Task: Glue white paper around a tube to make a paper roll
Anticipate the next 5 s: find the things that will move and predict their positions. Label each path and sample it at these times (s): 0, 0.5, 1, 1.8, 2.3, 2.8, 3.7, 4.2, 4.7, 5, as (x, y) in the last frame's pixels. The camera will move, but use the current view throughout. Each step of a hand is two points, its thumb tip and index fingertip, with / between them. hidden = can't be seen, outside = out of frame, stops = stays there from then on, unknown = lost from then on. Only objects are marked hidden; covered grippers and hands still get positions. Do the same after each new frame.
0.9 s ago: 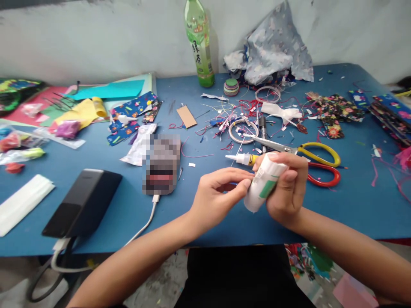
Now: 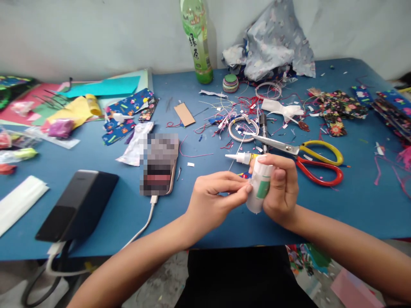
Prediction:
white paper-wrapped tube with green label: (259, 185) (258, 184) (257, 179) (252, 181) (255, 176) (256, 178) (254, 178) (245, 176) stops
left hand: (251, 187)/(257, 192) (250, 185)/(256, 190) (247, 181)/(249, 185) (240, 181)/(244, 186) (247, 181)/(252, 178) (248, 181)/(254, 179) (250, 184)/(253, 173) (240, 172)/(245, 170) (248, 181)/(247, 162) (238, 171)/(245, 170)
right hand: (274, 174)/(259, 162) (274, 172)/(258, 160) (264, 182)/(256, 164) (268, 161)/(251, 156) (275, 163)/(262, 157) (274, 164)/(261, 164) (277, 169)/(265, 168) (250, 176)/(254, 161) (245, 188)/(257, 175) (238, 191)/(253, 176)

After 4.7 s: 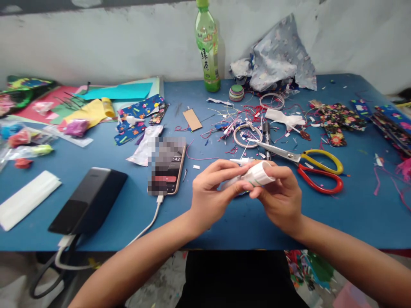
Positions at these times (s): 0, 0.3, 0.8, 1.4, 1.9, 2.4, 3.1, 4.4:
white paper-wrapped tube with green label: (249, 178) (247, 180) (244, 181) (249, 176) (248, 179) (258, 176) (257, 179) (257, 183)
left hand: (252, 184)/(252, 167) (243, 175)/(250, 173) (243, 171)/(247, 174) (242, 173)/(245, 175) (241, 168)/(244, 173) (247, 181)/(252, 181) (247, 180)/(253, 185) (248, 182)/(250, 188)
right hand: (249, 190)/(261, 179) (242, 193)/(257, 180) (246, 189)/(249, 167) (250, 185)/(263, 160) (256, 180)/(258, 156) (261, 177)/(264, 151) (261, 178)/(257, 156) (263, 181)/(259, 158)

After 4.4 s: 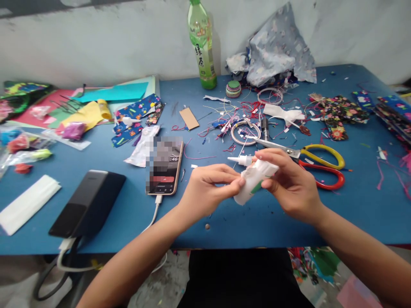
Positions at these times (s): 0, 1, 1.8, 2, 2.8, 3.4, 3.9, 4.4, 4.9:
white paper-wrapped tube with green label: (254, 181) (256, 179) (255, 183) (257, 178) (260, 172) (252, 178) (256, 178) (258, 173) (260, 170)
left hand: (245, 180)/(248, 187) (249, 185)/(251, 187) (245, 184)/(250, 187) (244, 177)/(250, 179) (251, 176)/(253, 176) (244, 180)/(238, 197) (244, 182)/(242, 195) (243, 179)/(249, 176) (243, 179)/(251, 176)
right hand: (260, 179)/(256, 155) (261, 177)/(257, 155) (261, 179)/(258, 159) (263, 177)/(263, 155) (269, 168)/(264, 142) (258, 174)/(252, 153) (262, 176)/(258, 151) (259, 178)/(266, 150) (263, 177)/(272, 153)

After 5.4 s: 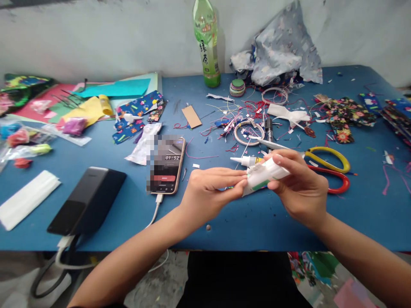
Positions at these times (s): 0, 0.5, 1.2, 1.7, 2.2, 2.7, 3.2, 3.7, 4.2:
left hand: (246, 182)/(256, 183) (246, 186)/(256, 181) (247, 185)/(256, 189) (250, 188)/(259, 187) (247, 186)/(259, 188) stops
right hand: (266, 182)/(276, 159) (270, 185)/(279, 160) (270, 187)/(278, 164) (273, 187)/(286, 163) (272, 186)/(282, 165) (271, 186)/(283, 164) (274, 185)/(284, 163) (272, 183)/(281, 162) (273, 184)/(285, 162)

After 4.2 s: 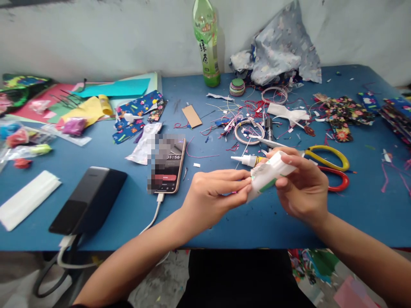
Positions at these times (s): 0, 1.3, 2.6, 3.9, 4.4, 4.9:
white paper-wrapped tube with green label: (268, 175) (268, 175) (262, 175) (259, 177) (258, 181) (260, 176)
left hand: (250, 186)/(261, 188) (252, 185)/(260, 182) (249, 176)/(251, 178) (244, 180)/(247, 185) (249, 180)/(249, 185) (247, 176)/(252, 176)
right hand: (274, 181)/(286, 159) (280, 180)/(293, 159) (269, 182)/(278, 163) (263, 184)/(267, 165) (271, 173)/(271, 155) (267, 177)/(273, 159)

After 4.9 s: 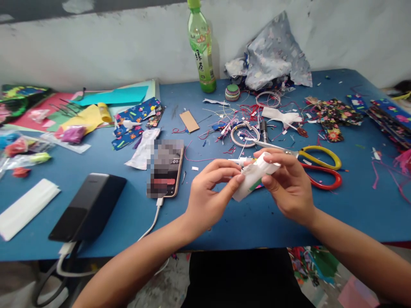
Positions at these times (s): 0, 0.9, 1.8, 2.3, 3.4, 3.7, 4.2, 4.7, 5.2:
white paper-wrapped tube with green label: (255, 176) (259, 173) (256, 177) (258, 179) (249, 184) (255, 180) (263, 167) (236, 185) (237, 203)
left hand: (243, 177)/(247, 177) (245, 177)/(246, 177) (246, 178)/(248, 180) (244, 176)/(247, 184) (245, 173)/(244, 179) (236, 164)/(244, 168) (257, 191)/(259, 183) (232, 167)/(234, 160) (242, 174)/(247, 182)
right hand: (261, 177)/(265, 160) (263, 180)/(272, 164) (266, 178)/(267, 158) (270, 174)/(269, 154) (260, 178)/(260, 163) (269, 174)/(270, 156) (284, 162)/(275, 133) (250, 179)/(248, 187) (245, 190)/(257, 205)

